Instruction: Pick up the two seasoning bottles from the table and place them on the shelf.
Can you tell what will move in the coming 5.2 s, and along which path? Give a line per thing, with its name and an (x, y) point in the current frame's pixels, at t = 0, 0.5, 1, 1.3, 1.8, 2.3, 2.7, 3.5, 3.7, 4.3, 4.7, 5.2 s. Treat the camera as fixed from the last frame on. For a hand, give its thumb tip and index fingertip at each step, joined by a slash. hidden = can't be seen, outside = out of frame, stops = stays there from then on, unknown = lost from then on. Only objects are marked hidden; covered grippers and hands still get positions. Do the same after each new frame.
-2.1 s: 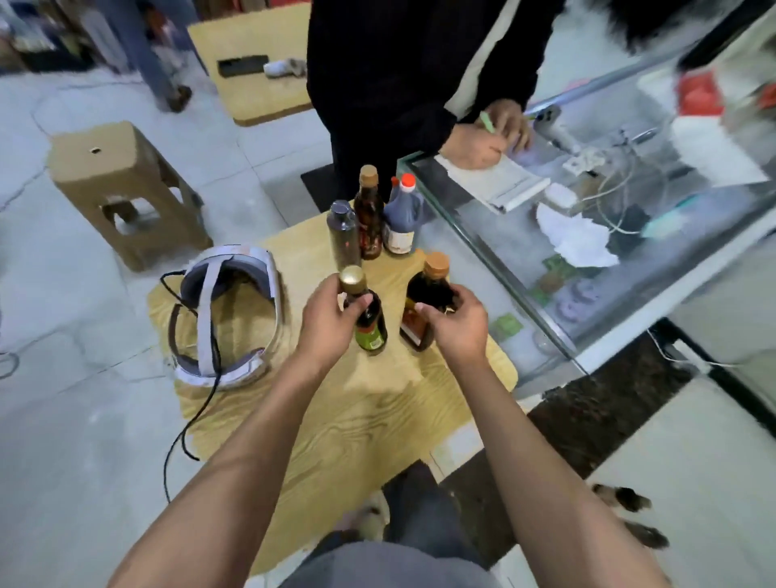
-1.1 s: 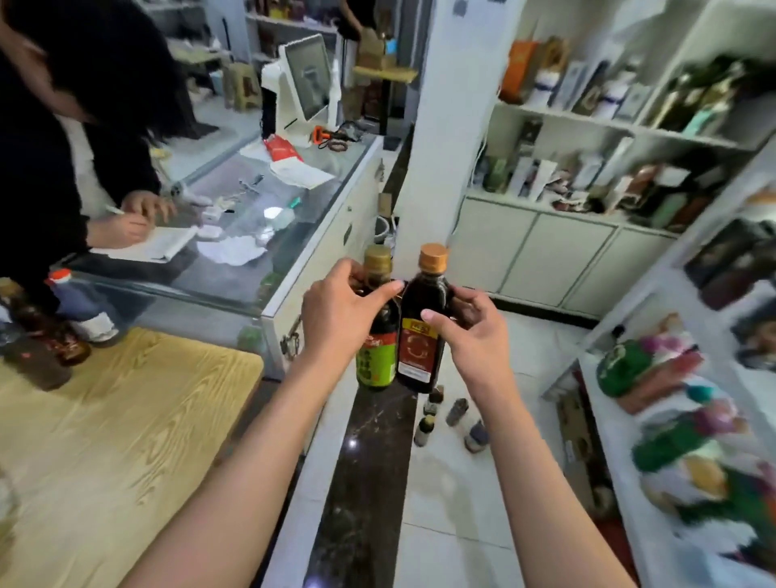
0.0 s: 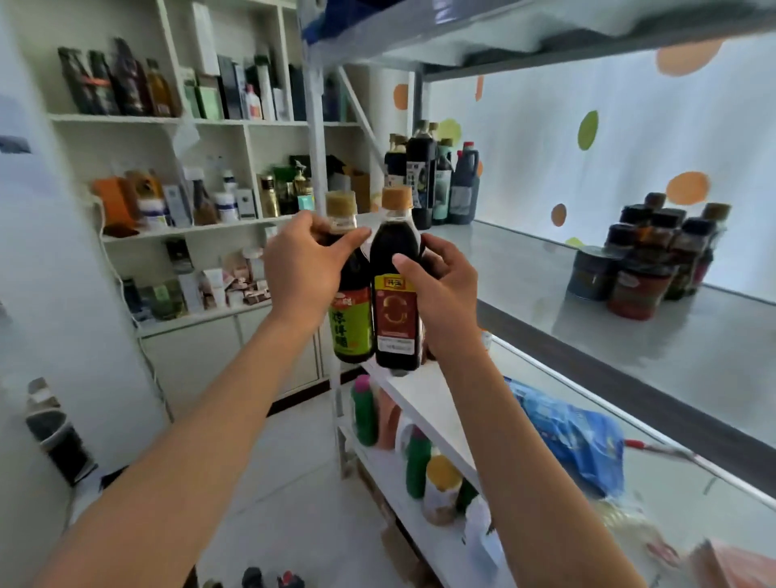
dark bottle with green label and gold cap: (349, 285) (329, 180) (352, 181) (359, 182) (366, 183) (366, 181) (371, 178) (370, 181) (370, 181) (370, 181) hidden hidden
dark bottle with red-yellow label and orange cap: (396, 282) (364, 189) (373, 182) (376, 182) (381, 186) (381, 183) (381, 180) (382, 179) (382, 179) (382, 179) hidden hidden
left hand: (372, 223)/(337, 234) (344, 140)/(326, 148) (361, 150)/(351, 157) (364, 166)/(357, 163) (371, 182)/(367, 162) (371, 189)/(364, 162) (375, 186)/(371, 161) (364, 217)/(370, 217) (360, 229)/(369, 228) (250, 321)/(243, 295) outside unknown
right hand: (398, 258)/(413, 241) (362, 167)/(376, 161) (369, 162)/(388, 157) (375, 173)/(392, 159) (378, 212)/(393, 183) (381, 205)/(396, 188) (381, 203)/(389, 204) (374, 223)/(385, 216) (358, 239)/(370, 228) (275, 320)/(275, 295) (13, 474)/(3, 429) unknown

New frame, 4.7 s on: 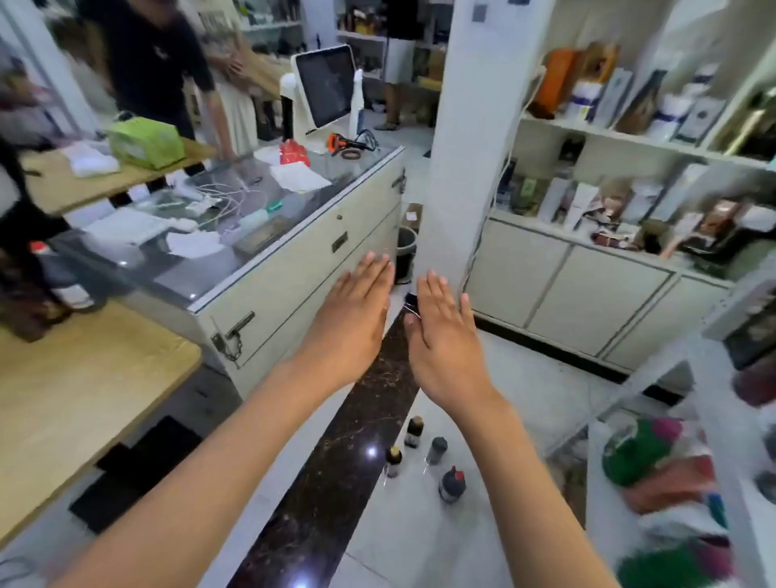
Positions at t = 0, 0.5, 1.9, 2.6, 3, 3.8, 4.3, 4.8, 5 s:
slim dark spice bottle with gray cap: hidden outside outside outside outside outside (216, 336) (602, 310) (750, 269)
vinegar jug with red cap and white label: (63, 279) (63, 279) (46, 270) (55, 281) (60, 302) (92, 383) (297, 366) (636, 371) (774, 342)
left hand: (384, 296)/(387, 253) outside outside outside outside (28, 367)/(1, 373) (258, 309)/(238, 297) (671, 247)/(637, 219) outside
right hand: (411, 311)/(421, 270) outside/(6, 319) (34, 246)/(43, 249) (42, 262)/(49, 273) (47, 282)/(52, 295) (98, 346)/(85, 368) (315, 315)/(308, 354) (768, 290)/(688, 340) outside

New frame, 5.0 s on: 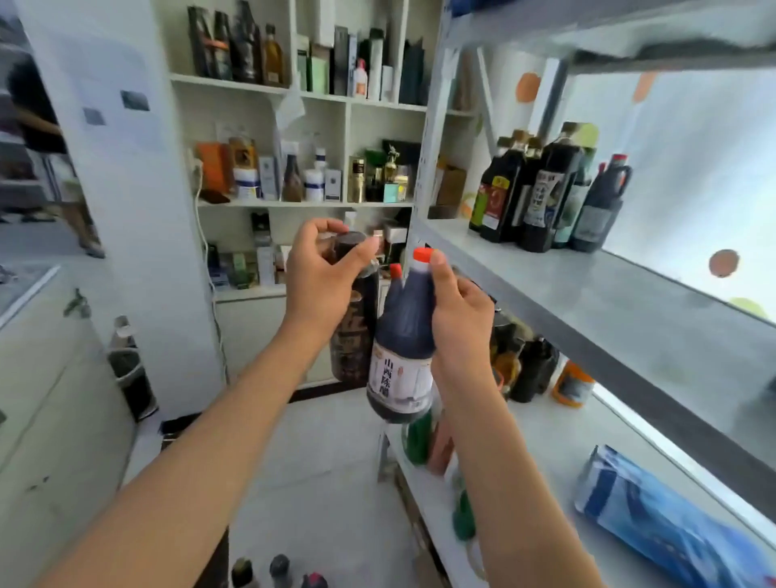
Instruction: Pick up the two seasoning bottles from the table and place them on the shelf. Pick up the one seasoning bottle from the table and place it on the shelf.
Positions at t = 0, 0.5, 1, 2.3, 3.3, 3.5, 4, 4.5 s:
slim dark spice bottle with gray cap: (354, 310) (435, 198) (465, 194) (473, 192) stops
vinegar jug with red cap and white label: (404, 339) (469, 201) (497, 182) (511, 182) stops
left hand: (378, 239)/(351, 229) (453, 137)/(437, 135) (484, 144)/(474, 146) (459, 234)/(456, 223) outside outside unknown
right hand: (437, 252)/(417, 289) (507, 143)/(497, 170) (537, 139)/(526, 169) (498, 236)/(512, 237) outside/(7, 456) outside unknown

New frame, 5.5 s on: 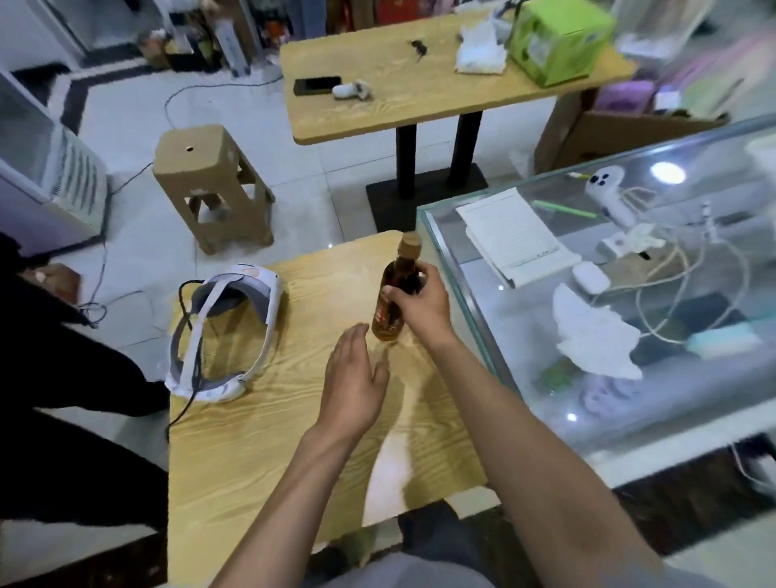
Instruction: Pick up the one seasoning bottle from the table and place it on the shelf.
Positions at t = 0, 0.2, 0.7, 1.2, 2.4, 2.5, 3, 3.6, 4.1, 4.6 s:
amber bottle with red-black label and tan cap: (396, 291) (425, 312) (681, 501) hidden hidden hidden hidden hidden hidden hidden
left hand: (379, 359)/(361, 320) (388, 391)/(377, 342) outside/(663, 585) unknown
right hand: (386, 289)/(408, 267) (408, 324)/(440, 297) outside unknown

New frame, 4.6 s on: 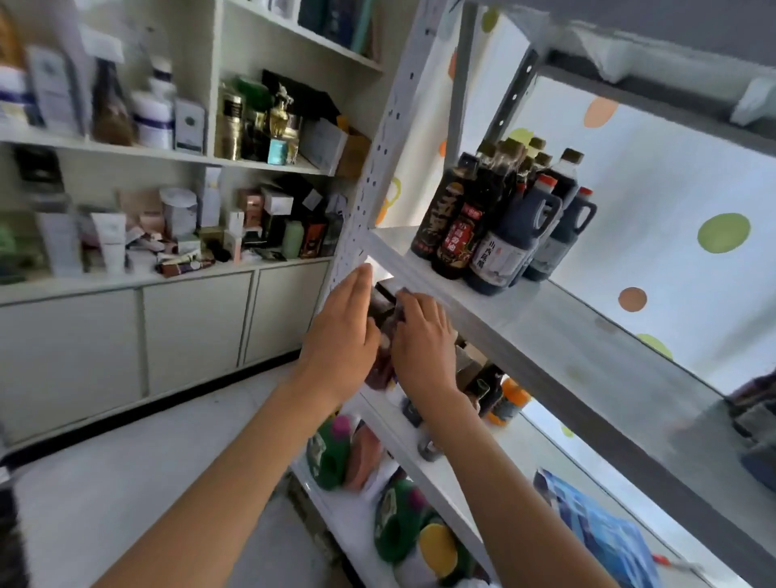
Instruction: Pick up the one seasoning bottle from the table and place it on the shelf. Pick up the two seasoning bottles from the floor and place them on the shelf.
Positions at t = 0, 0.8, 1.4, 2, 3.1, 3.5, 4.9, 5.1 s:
soy sauce bottle with white-red label and gold cap: outside outside outside outside outside outside (673, 357) (669, 347)
vinegar jug with red cap and white label: outside outside outside outside outside outside (696, 394) (706, 378)
left hand: (372, 311)/(365, 256) outside outside outside outside outside outside/(739, 268) outside/(737, 271)
right hand: (401, 332)/(400, 296) outside/(222, 580) outside outside outside outside outside outside

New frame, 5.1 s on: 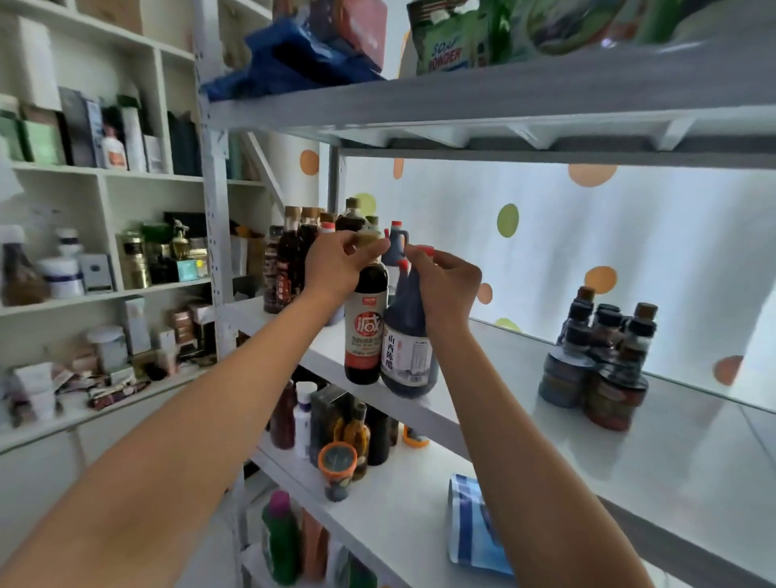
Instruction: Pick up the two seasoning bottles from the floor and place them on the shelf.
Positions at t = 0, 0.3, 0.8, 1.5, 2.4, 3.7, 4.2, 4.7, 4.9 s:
soy sauce bottle with white-red label and gold cap: (366, 310) (381, 306) (381, 303) (366, 294) (391, 273) (397, 263) stops
vinegar jug with red cap and white label: (411, 325) (422, 325) (421, 321) (416, 303) (422, 268) stops
left hand: (391, 236)/(379, 243) (398, 244)/(397, 256) (396, 318)/(369, 307) (373, 318)/(348, 299) (394, 292)/(383, 279) (389, 289)/(380, 291) (382, 334)/(380, 328) (279, 427)/(278, 394) (224, 471)/(221, 428)
right hand: (408, 246)/(409, 250) (424, 256)/(426, 260) (411, 359)/(451, 310) (410, 336)/(452, 297) (413, 292)/(442, 269) (416, 300)/(425, 290) (422, 323)/(429, 323) (363, 385)/(381, 367) (277, 438)/(300, 399)

